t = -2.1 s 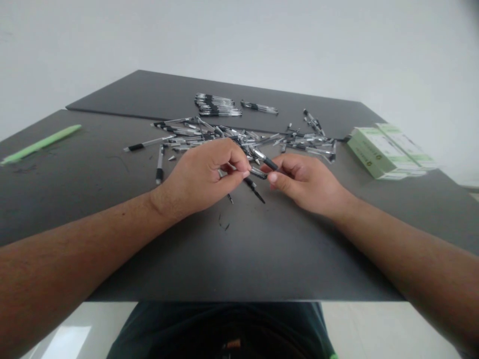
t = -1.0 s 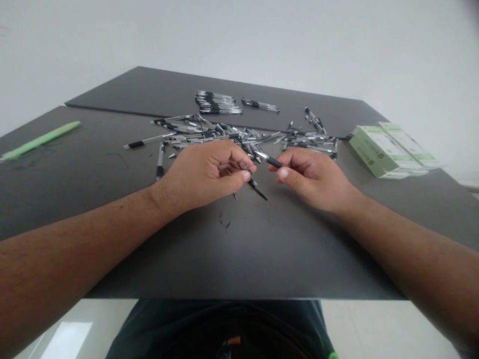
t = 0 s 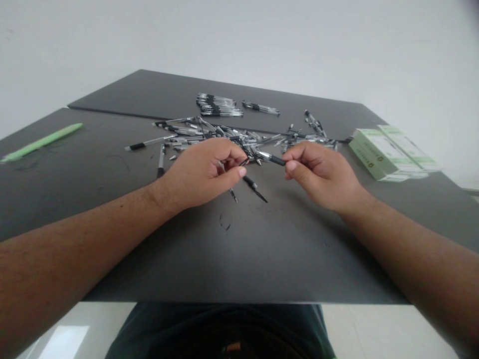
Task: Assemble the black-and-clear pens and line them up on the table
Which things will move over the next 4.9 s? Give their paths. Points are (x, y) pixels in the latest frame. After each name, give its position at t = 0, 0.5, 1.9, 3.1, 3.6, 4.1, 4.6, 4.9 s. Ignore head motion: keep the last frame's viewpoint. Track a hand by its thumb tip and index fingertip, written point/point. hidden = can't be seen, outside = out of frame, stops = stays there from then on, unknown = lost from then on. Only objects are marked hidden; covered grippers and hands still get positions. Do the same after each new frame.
black-and-clear pen: (284, 163) (279, 169) (274, 171) (273, 175) (262, 165) (261, 156) (285, 128) (274, 111)
clear pen cap with black clip: (236, 165) (241, 166) (251, 169) (250, 174) (240, 162) (238, 153) (267, 125) (263, 110)
left hand: (240, 170)/(242, 168) (242, 170)/(248, 166) (244, 171)/(241, 179) (242, 175)/(239, 188) (237, 159)/(232, 172) (232, 141)/(221, 167) (231, 146)/(218, 167) (239, 157)/(229, 171)
right hand: (279, 164)/(281, 166) (281, 173)/(281, 174) (282, 176)/(277, 177) (282, 179)/(279, 181) (282, 172)/(276, 172) (288, 165)/(282, 165) (311, 137)/(306, 136) (293, 115)/(290, 117)

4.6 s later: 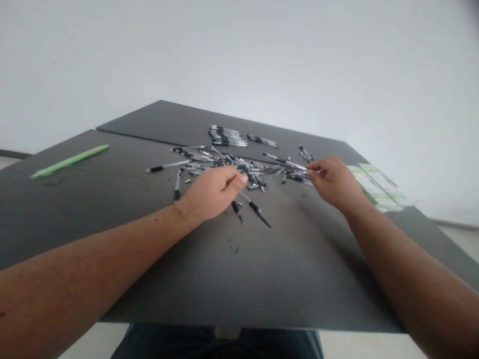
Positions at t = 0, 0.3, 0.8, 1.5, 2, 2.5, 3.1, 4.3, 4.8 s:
black-and-clear pen: (287, 163) (276, 145) (268, 143) (263, 143) stops
clear pen barrel with black grip: hidden hidden hidden hidden hidden (241, 167) (278, 170) (308, 197) (303, 189)
clear pen cap with black clip: (270, 157) (265, 143) hidden hidden hidden hidden hidden hidden hidden
left hand: (245, 177)/(232, 192) (251, 186)/(241, 197) (254, 191)/(242, 201) (251, 193)/(241, 202) (261, 212)/(249, 216) (263, 215)/(250, 218) (261, 214)/(248, 217) (228, 177)/(231, 178) (230, 179)/(234, 180)
right hand: (307, 170)/(303, 169) (291, 149)/(289, 150) (278, 148)/(277, 149) (282, 163)/(281, 163) (248, 164)/(242, 161) (245, 165)/(237, 164) (285, 173)/(277, 170) (294, 186)/(295, 179) (290, 190)/(286, 183)

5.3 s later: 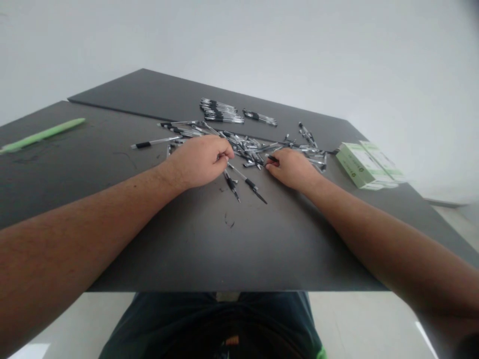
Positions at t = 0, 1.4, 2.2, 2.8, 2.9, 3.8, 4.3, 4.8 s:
clear pen barrel with black grip: (278, 164) (270, 170) (287, 169) (293, 163) stops
thin ink refill: hidden (236, 141) (257, 137) (259, 150) (259, 151) (256, 161) stops
left hand: (225, 158)/(230, 159) (256, 173)/(257, 171) (239, 166)/(245, 160) (231, 155)/(234, 157) (230, 155)/(233, 157) (230, 160)/(231, 162) stops
right hand: (269, 165)/(270, 167) (255, 172)/(263, 179) (284, 173)/(268, 168) (289, 165)/(283, 163) stops

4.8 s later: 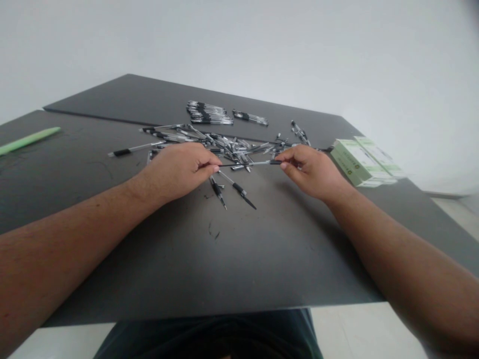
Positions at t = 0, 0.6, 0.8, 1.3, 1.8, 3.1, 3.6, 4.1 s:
clear pen barrel with black grip: (286, 163) (286, 164) (286, 164) (287, 164) (286, 165) (267, 186) (264, 188) (262, 188)
left hand: (215, 165)/(218, 166) (215, 166)/(217, 167) (215, 165)/(217, 167) (215, 166)/(217, 167) (215, 166)/(217, 167) (231, 186)/(238, 186) (230, 187)/(230, 190) (232, 184)/(231, 182)
right hand: (283, 165)/(275, 163) (283, 166)/(275, 164) (283, 166)/(275, 164) (283, 166)/(275, 164) (283, 166)/(275, 165) (263, 189)/(256, 188) stops

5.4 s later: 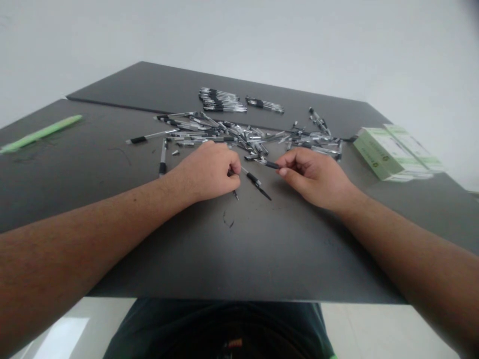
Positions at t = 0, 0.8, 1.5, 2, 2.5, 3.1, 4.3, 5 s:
clear pen barrel with black grip: (284, 169) (283, 172) (279, 176) (278, 179) (277, 180) (277, 181) (277, 185) (278, 162)
left hand: (233, 176)/(235, 176) (236, 167)/(238, 166) (242, 176)/(245, 177) (247, 176)/(248, 176) (248, 176)/(247, 176) (248, 178)/(248, 179) (246, 183)/(242, 185) (243, 169)/(241, 172)
right hand: (281, 173)/(276, 170) (281, 175)/(274, 174) (278, 179)/(270, 179) (274, 183)/(266, 182) (274, 184)/(271, 183) (274, 182)/(271, 187) (271, 187)/(268, 191) (277, 167)/(261, 150)

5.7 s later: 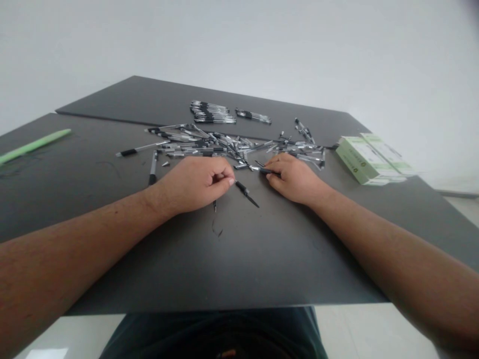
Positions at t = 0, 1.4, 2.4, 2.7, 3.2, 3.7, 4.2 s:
clear pen barrel with black grip: (272, 174) (275, 180) (267, 176) (265, 180) stops
clear pen cap with black clip: (260, 165) (240, 170) (242, 173) stops
left hand: (229, 181)/(229, 183) (234, 181)/(235, 180) (234, 176)/(238, 171) (236, 180)/(238, 175) (234, 176)/(231, 176) stops
right hand: (268, 175)/(258, 174) (265, 187)/(253, 177) (270, 179)/(259, 176) stops

